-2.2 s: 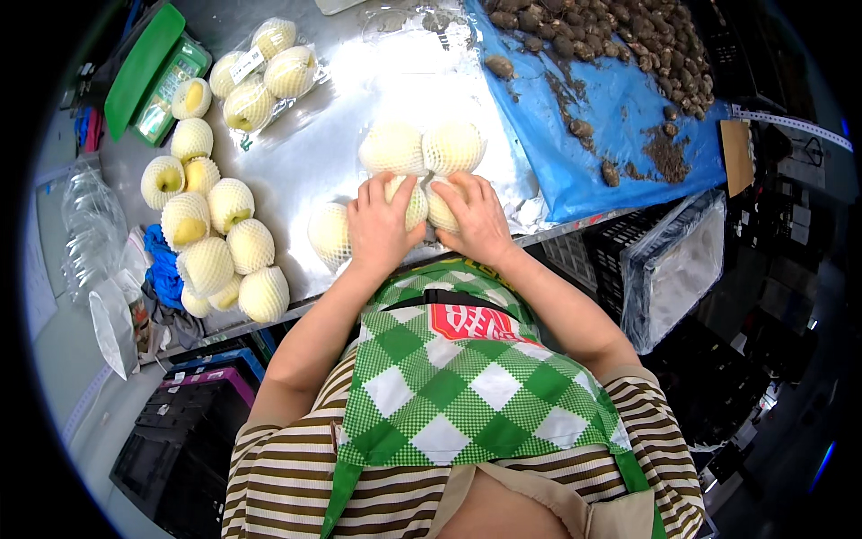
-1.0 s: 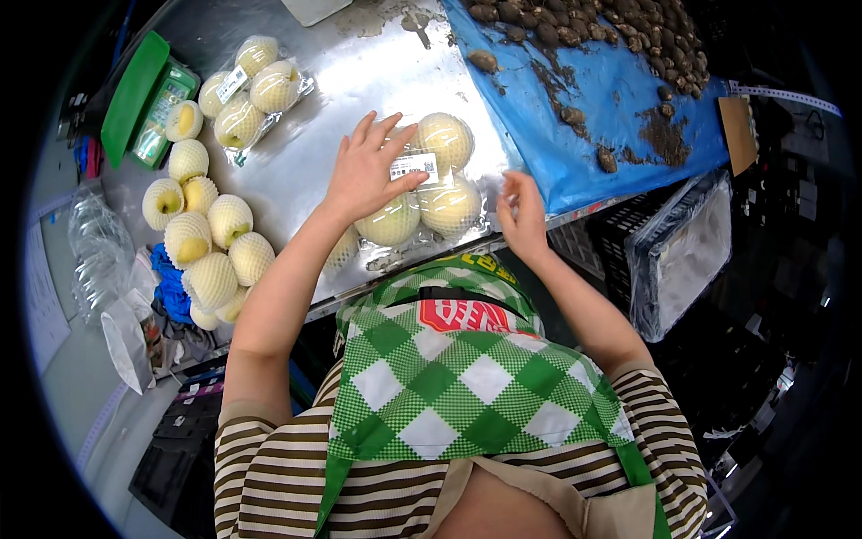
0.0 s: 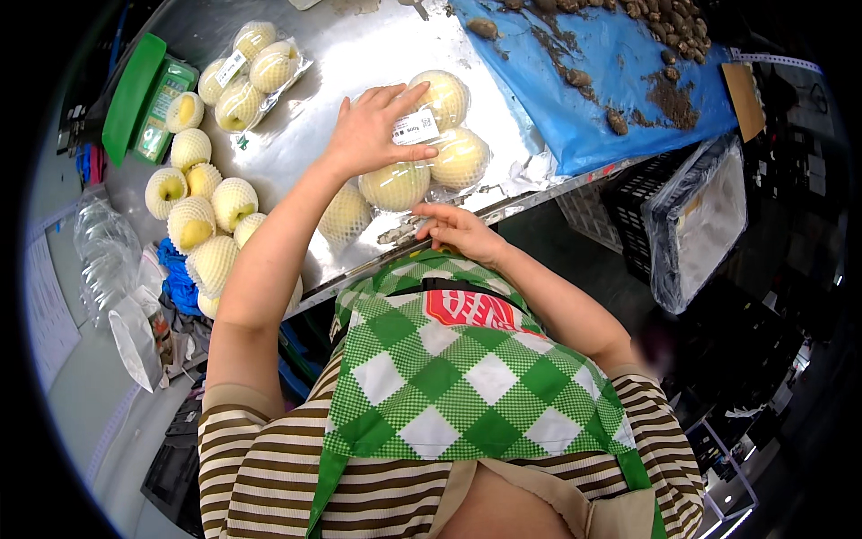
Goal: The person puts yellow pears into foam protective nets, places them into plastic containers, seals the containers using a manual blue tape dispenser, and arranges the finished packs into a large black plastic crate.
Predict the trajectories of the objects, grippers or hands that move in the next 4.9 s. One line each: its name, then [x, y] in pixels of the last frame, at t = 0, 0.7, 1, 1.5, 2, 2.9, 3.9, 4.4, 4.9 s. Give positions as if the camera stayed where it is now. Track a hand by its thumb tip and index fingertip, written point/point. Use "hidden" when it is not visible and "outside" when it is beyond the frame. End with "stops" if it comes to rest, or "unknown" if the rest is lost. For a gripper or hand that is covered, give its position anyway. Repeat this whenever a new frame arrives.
yellow pear in foam net: [395, 178] [389, 180] [388, 175] [386, 193] [400, 177] [398, 177] stops
left hand: [428, 159]/[425, 85] [337, 201]/[322, 178] [360, 204]/[339, 179] [380, 191]/[377, 154] [414, 198]/[395, 149] [409, 212]/[378, 156] [334, 47]/[342, 39] [398, 160]/[406, 91] [438, 131]/[434, 64]
right hand: [430, 232]/[412, 214] [401, 213]/[403, 151] [390, 203]/[379, 143] [395, 238]/[396, 151] [456, 181]/[457, 134] [466, 189]/[479, 144] [481, 89]/[465, 69] [491, 182]/[476, 175] [420, 235]/[403, 225]

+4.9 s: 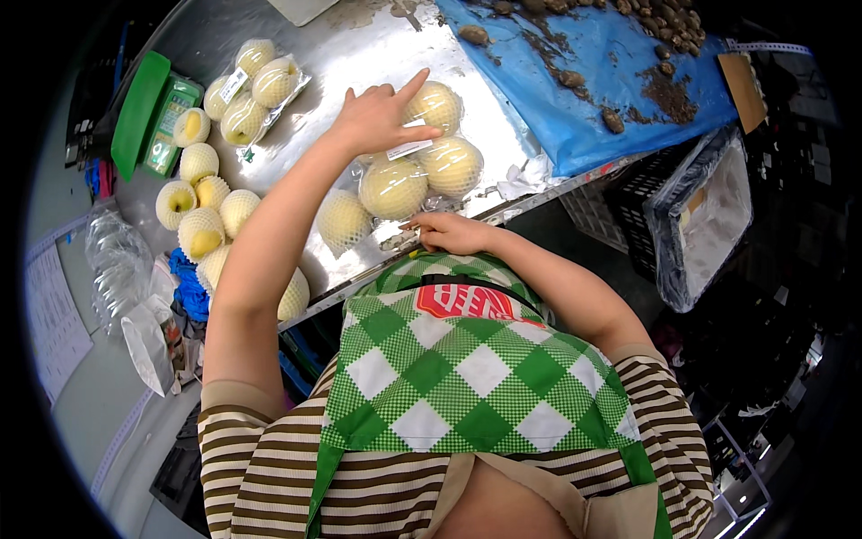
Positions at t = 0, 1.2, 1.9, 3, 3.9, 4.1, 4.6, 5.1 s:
yellow pear in foam net: [343, 220] [343, 220] [343, 220] [343, 220] [343, 220] [341, 221] [301, 212] [329, 205]
right hand: [421, 240]/[405, 232] [470, 184]/[471, 194] [452, 141]/[457, 148] [387, 204]/[367, 143] unknown

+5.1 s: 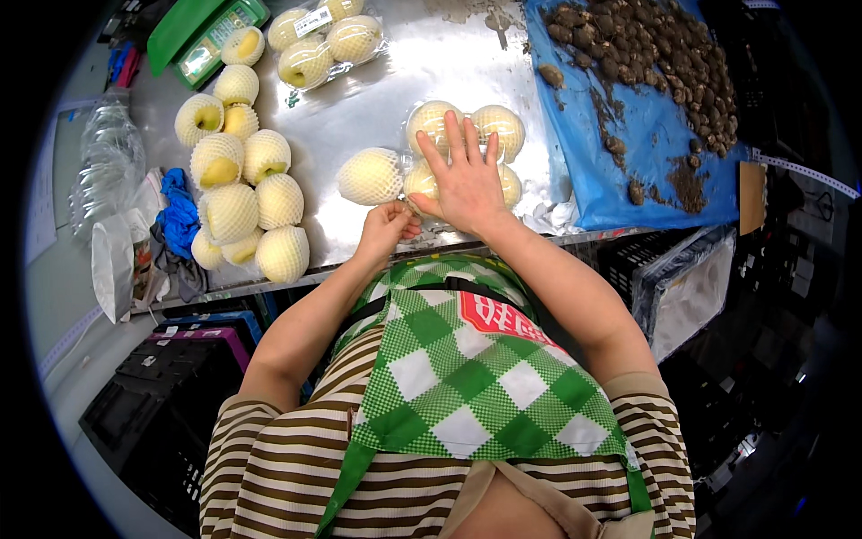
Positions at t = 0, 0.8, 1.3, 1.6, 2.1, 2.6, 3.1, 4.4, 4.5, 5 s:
clear plastic clamshell container: [463, 159] [464, 158] [462, 158] [461, 160] [464, 159] [472, 155] [463, 153] [440, 215] [440, 215] hidden
yellow pear in foam net: [426, 186] hidden hidden [430, 189] [435, 185] [452, 187] [447, 182] [442, 200] [442, 200] hidden
yellow pear in foam net: [505, 186] [505, 186] [505, 186] [506, 185] [492, 191] [502, 184] [499, 168] hidden hidden hidden
yellow pear in foam net: [369, 177] [369, 177] [369, 177] [369, 177] [369, 177] [357, 162] [335, 130] hidden hidden hidden
white foam box: hidden hidden hidden hidden hidden hidden hidden [445, 239] [445, 239] [482, 216]
left hand: [409, 210]/[413, 216] [408, 211]/[417, 211] [410, 205]/[415, 210] [399, 204]/[408, 209] [410, 207]/[414, 214] [417, 166]/[421, 170] [407, 164]/[411, 171] [463, 346]/[458, 342] [461, 351]/[457, 347] [469, 303]/[465, 295]
right hand: [415, 194]/[424, 134] [405, 196]/[403, 160] [405, 194]/[403, 160] [426, 164]/[425, 138] [493, 181]/[504, 145] unknown

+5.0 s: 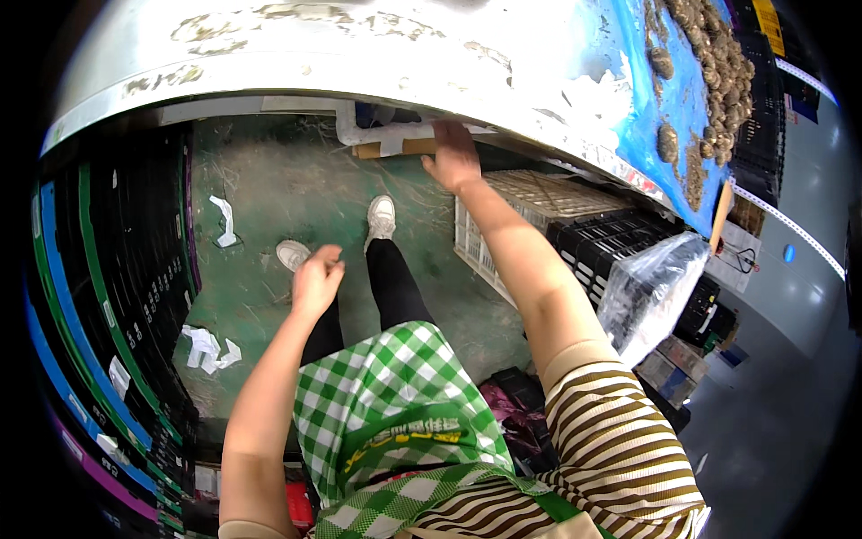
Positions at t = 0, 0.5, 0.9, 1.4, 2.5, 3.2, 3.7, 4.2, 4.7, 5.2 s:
white foam box: [397, 121] [404, 137] [392, 150] [394, 152] hidden [377, 147] [386, 148] [415, 102] [425, 106] [434, 115]
white label backing paper strip: [401, 137] [401, 137] [406, 165] [409, 180] hidden hidden hidden [442, 82] [433, 67] [450, 85]
left hand: [339, 264]/[336, 250] [348, 180]/[346, 141] [349, 186]/[347, 146] [347, 187]/[344, 148] [354, 187]/[340, 179] [351, 191]/[347, 145] [349, 191]/[348, 146] [362, 183]/[359, 137] [365, 188]/[363, 139] [364, 186]/[368, 138]
right hand: [426, 158]/[436, 125] [397, 167]/[398, 150] [411, 120]/[419, 113] [505, 161]/[513, 156] [510, 166]/[521, 161] [383, 98]/[398, 86] [434, 98]/[451, 90] [378, 93]/[399, 61] [384, 89]/[398, 66] [416, 102]/[430, 85]

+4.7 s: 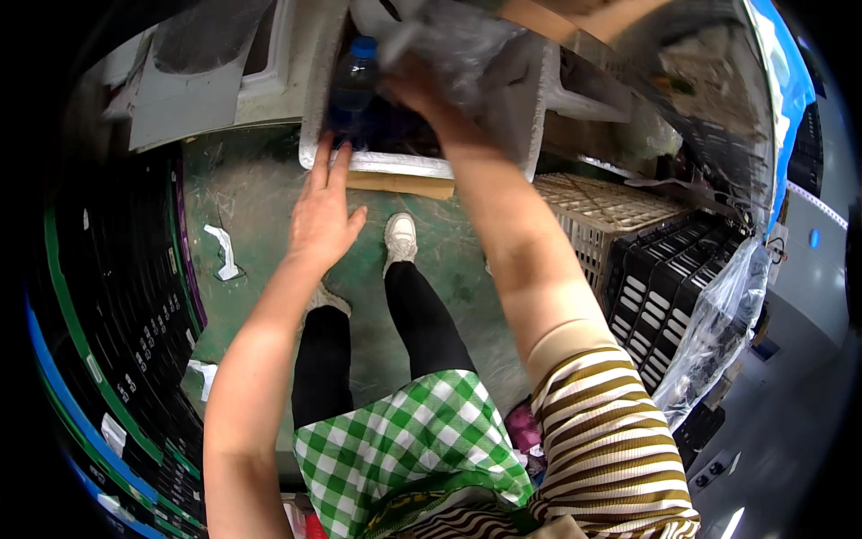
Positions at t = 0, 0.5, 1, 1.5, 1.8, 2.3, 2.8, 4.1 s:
white foam box: [426, 88] [444, 100] [456, 107] [456, 106] [457, 110] [453, 132] [460, 148] [451, 142]
white label backing paper strip: [438, 47] [459, 58] [457, 88] [460, 91] [468, 91] [459, 127] stops
left hand: [355, 208]/[344, 142] [353, 206]/[350, 139] [358, 207]/[352, 138] [361, 210]/[354, 141] [362, 212]/[354, 141] [353, 215]/[350, 140] [346, 218]/[341, 140] [323, 220]/[322, 138]
right hand: [378, 80]/[395, 51] [415, 86]/[432, 61] [397, 49]/[427, 25] [404, 57]/[409, 25] [421, 65]/[442, 32] [518, 76]/[538, 69] [535, 123]/[544, 111] [545, 136]/[564, 125]

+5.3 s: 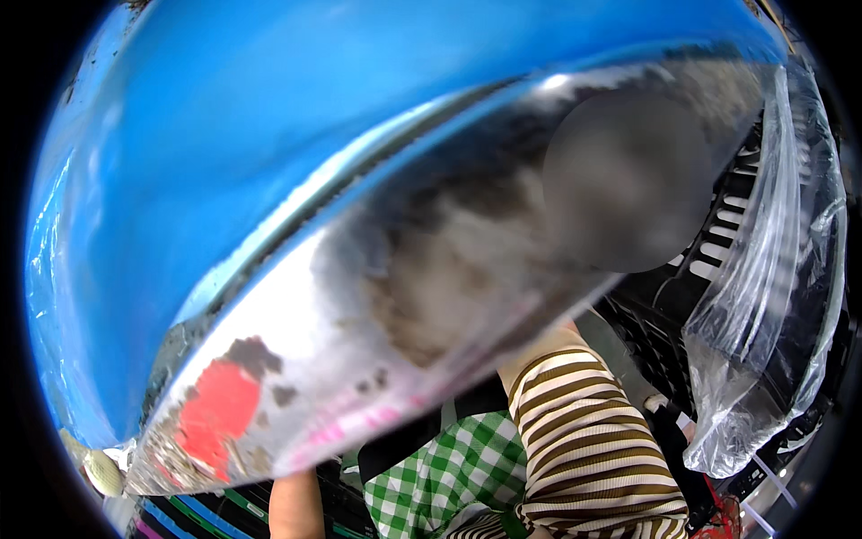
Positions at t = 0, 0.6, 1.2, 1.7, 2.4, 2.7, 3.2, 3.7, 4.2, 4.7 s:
blue and red tape dispenser: hidden hidden hidden hidden [473, 418] [473, 473] outside hidden hidden hidden
right hand: [425, 85]/[434, 77] [456, 61]/[466, 58] [459, 184]/[462, 179] [443, 114]/[435, 114] [492, 409]/[481, 404] [496, 474]/[480, 459] outside/[369, 525] unknown

